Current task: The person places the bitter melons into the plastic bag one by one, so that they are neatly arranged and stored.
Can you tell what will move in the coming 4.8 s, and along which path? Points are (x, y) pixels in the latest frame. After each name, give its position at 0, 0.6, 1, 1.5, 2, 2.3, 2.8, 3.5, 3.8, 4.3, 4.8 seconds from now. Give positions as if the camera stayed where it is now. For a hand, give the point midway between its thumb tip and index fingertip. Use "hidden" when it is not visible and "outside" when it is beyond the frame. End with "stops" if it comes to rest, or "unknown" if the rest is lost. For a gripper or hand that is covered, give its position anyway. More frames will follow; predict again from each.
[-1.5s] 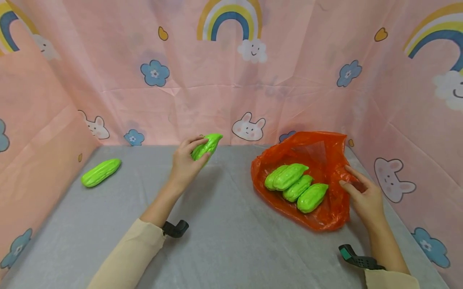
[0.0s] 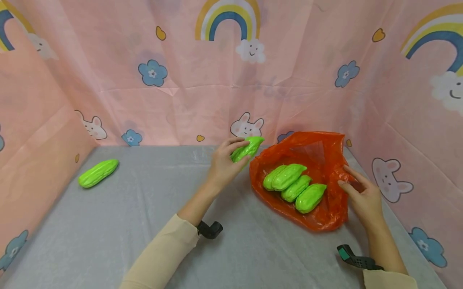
green bitter melon: (247, 149) (263, 152) (272, 154) (282, 157) (298, 162) (302, 167) (310, 173) (310, 182) stops
left hand: (256, 150) (272, 153) (282, 154) (292, 157) (307, 161) (311, 167) (319, 172) (322, 179) (320, 177) stops

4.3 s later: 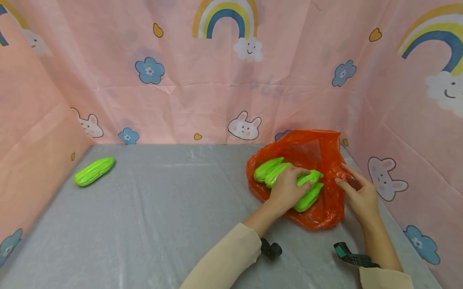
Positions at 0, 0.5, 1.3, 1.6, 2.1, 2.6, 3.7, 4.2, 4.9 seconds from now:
left hand: (318, 178) (315, 175) (279, 161) (264, 163) (240, 158) (220, 158) (160, 159) (143, 157) (123, 156)

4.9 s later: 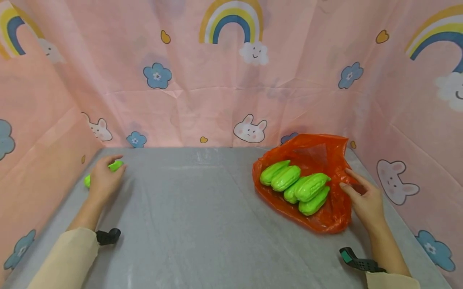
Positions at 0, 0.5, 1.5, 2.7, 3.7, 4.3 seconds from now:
green bitter melon: (103, 173) (104, 172) (107, 172) (122, 174) (150, 161) (187, 157)
left hand: (131, 160) (125, 161) (121, 169) (133, 169) (157, 154) (194, 150)

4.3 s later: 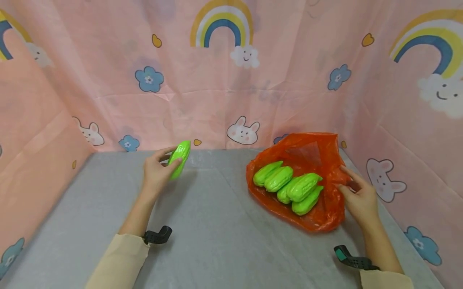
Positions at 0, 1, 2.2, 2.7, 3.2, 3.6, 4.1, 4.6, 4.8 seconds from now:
green bitter melon: (179, 160) (215, 153) (262, 158) (278, 161) (286, 167) (291, 173) (290, 177) stops
left hand: (187, 152) (223, 146) (270, 151) (285, 153) (294, 159) (300, 164) (301, 168) stops

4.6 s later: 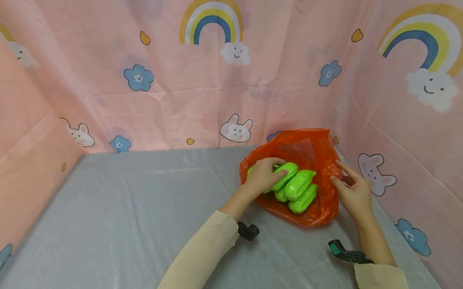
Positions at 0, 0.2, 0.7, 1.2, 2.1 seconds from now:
left hand: (292, 167) (291, 166) (288, 166) (276, 164) (250, 164)

